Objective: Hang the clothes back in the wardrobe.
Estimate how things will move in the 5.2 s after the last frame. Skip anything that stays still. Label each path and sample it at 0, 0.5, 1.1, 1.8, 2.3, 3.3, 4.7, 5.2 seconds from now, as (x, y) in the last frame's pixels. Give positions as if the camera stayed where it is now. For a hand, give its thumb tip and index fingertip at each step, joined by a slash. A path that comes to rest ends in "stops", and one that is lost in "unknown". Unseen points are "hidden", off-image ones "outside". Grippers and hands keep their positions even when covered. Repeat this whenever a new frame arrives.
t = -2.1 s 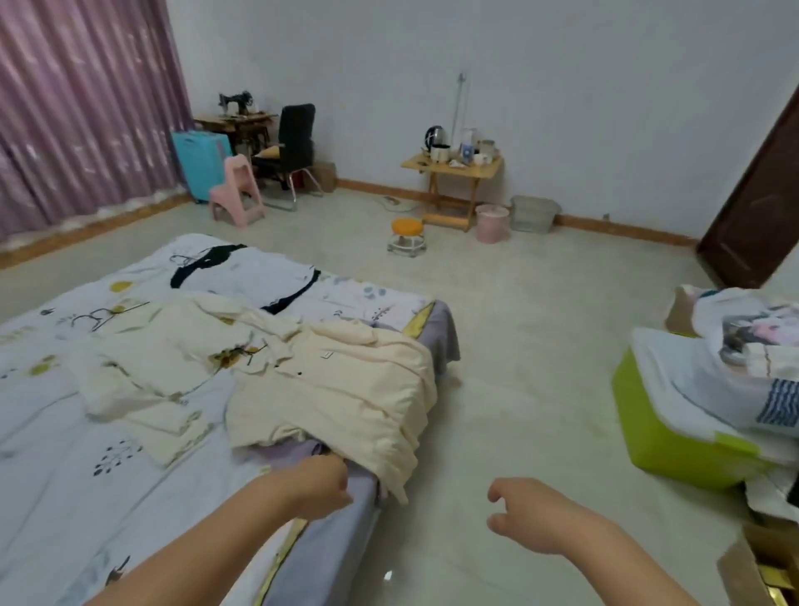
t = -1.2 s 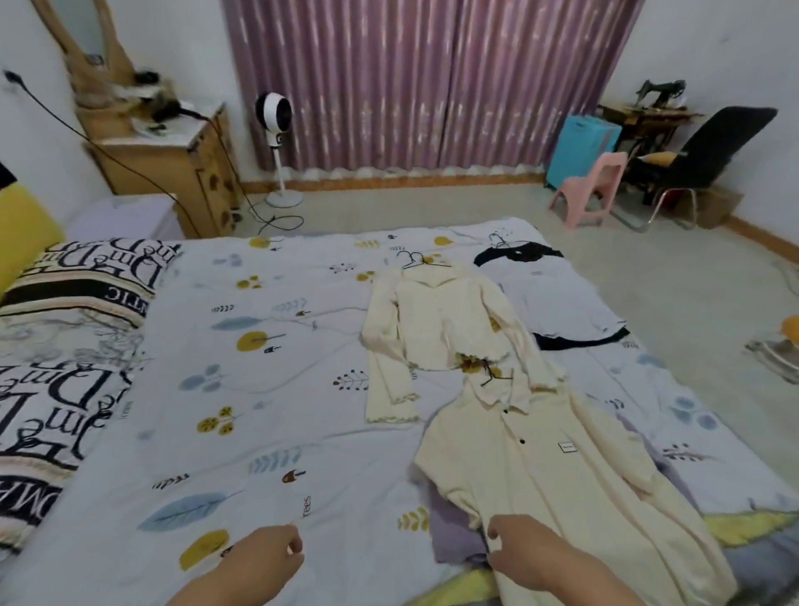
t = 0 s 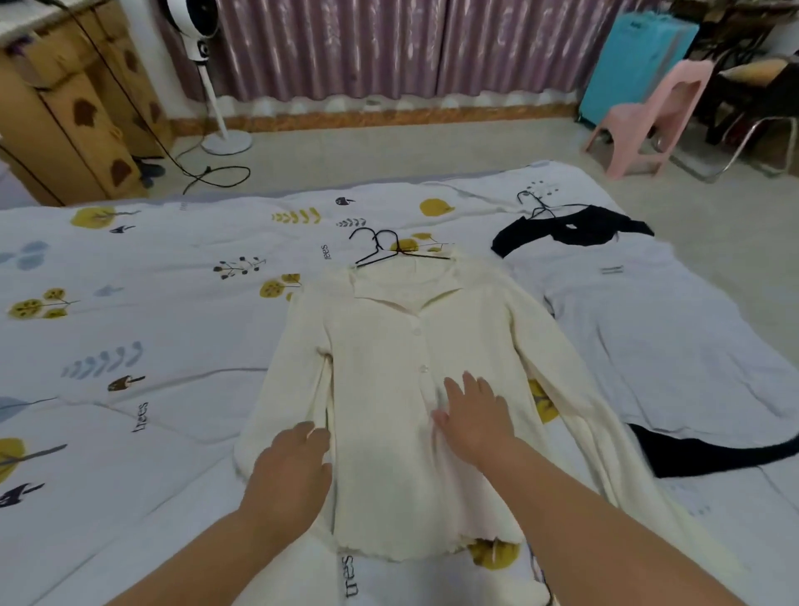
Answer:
cream collared blouse on hanger: (412, 400) (419, 382) (460, 394) hidden hidden hidden hidden hidden
left hand: (337, 451)/(328, 427) (348, 284)/(318, 264) (371, 378)/(342, 374) unknown
right hand: (438, 402)/(448, 372) (419, 412)/(429, 381) (419, 399)/(428, 375) unknown

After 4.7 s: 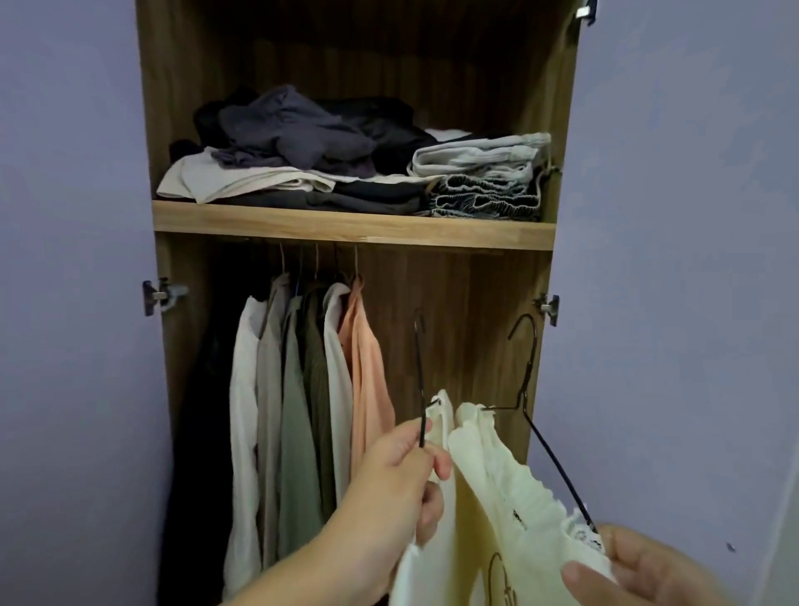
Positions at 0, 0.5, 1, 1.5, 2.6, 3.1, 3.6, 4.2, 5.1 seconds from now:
cream collared blouse on hanger: (431, 544) (408, 409) (379, 364) (380, 363) (366, 377) (369, 365) (372, 382) (366, 400) hidden
cream ruffled top on hanger: (524, 537) (451, 387) (407, 337) (412, 325) (380, 355) (383, 340) (390, 362) (386, 386) hidden
left hand: (420, 455)/(448, 452) (407, 334)/(417, 329) (385, 285)/(392, 288) (367, 270)/(364, 276) (376, 306)/(381, 302) (381, 300)/(376, 308) (368, 321)/(366, 310) (268, 463)/(267, 468) unknown
right hand: outside/(533, 602) (464, 409)/(469, 412) (418, 332)/(419, 337) (396, 301)/(398, 305) (382, 319)/(374, 307) (378, 291)/(371, 293) (382, 330)/(384, 324) (352, 444)/(357, 450) unknown

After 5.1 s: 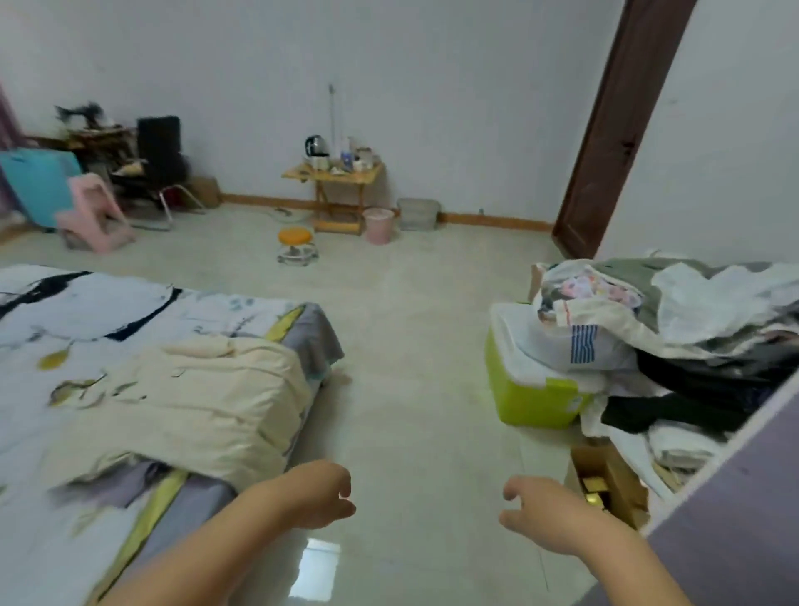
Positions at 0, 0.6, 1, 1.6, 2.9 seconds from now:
lavender T-shirt on blue hanger: (122, 485) (122, 485) (122, 485) (122, 485) (219, 334)
left hand: (353, 499)/(344, 492) (183, 480)/(180, 485) (71, 441)/(71, 448) (59, 418)/(55, 423) (67, 412)/(56, 417)
right hand: (496, 502)/(499, 484) (314, 399)/(317, 391) (198, 371)/(202, 369) (152, 359)/(150, 358) (135, 346)/(139, 337)

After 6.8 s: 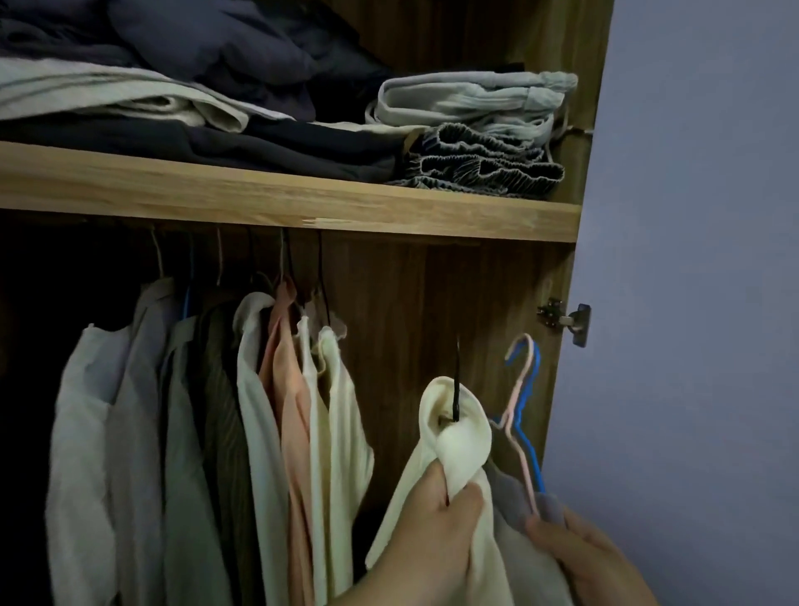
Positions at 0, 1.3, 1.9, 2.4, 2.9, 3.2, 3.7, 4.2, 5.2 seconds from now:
pale blue T-shirt on pink hanger: hidden (435, 375) (403, 382) (395, 382) (385, 409) (381, 419) (389, 445) (395, 452) hidden
lavender T-shirt on blue hanger: hidden (461, 365) (434, 371) (427, 367) (421, 386) (428, 398) (419, 427) (426, 449) hidden

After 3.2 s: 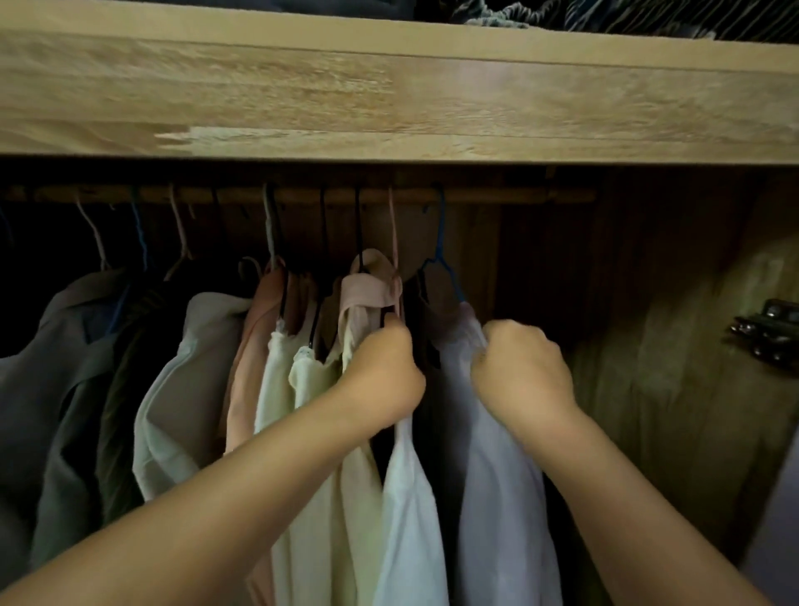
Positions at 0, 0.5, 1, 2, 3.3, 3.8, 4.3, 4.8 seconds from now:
pale blue T-shirt on pink hanger: (409, 519) (416, 592) outside hidden hidden hidden hidden hidden
lavender T-shirt on blue hanger: (497, 487) (476, 553) outside hidden hidden hidden hidden hidden
left hand: (404, 360)/(395, 316) (443, 418)/(422, 341) outside unknown
right hand: (479, 339)/(474, 351) (473, 414)/(485, 400) outside unknown

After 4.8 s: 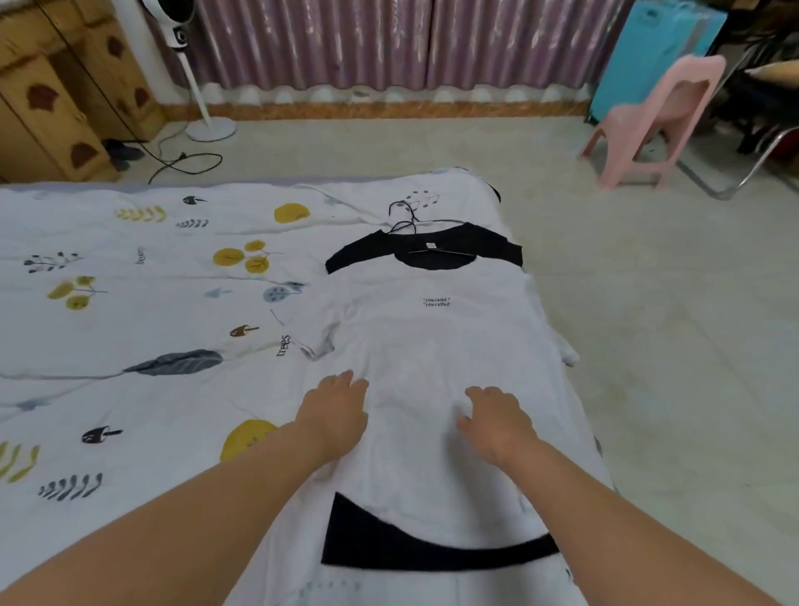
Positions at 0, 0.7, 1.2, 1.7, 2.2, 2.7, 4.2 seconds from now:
white and black T-shirts on hangers: (437, 394) (434, 365) (441, 394) (438, 423) hidden hidden hidden
left hand: (364, 401)/(364, 369) (373, 283)/(346, 250) (404, 334)/(376, 318) (283, 330)/(214, 319) unknown
right hand: (460, 407)/(467, 387) (426, 376)/(432, 356) (427, 383)/(435, 362) (510, 258)/(638, 164) unknown

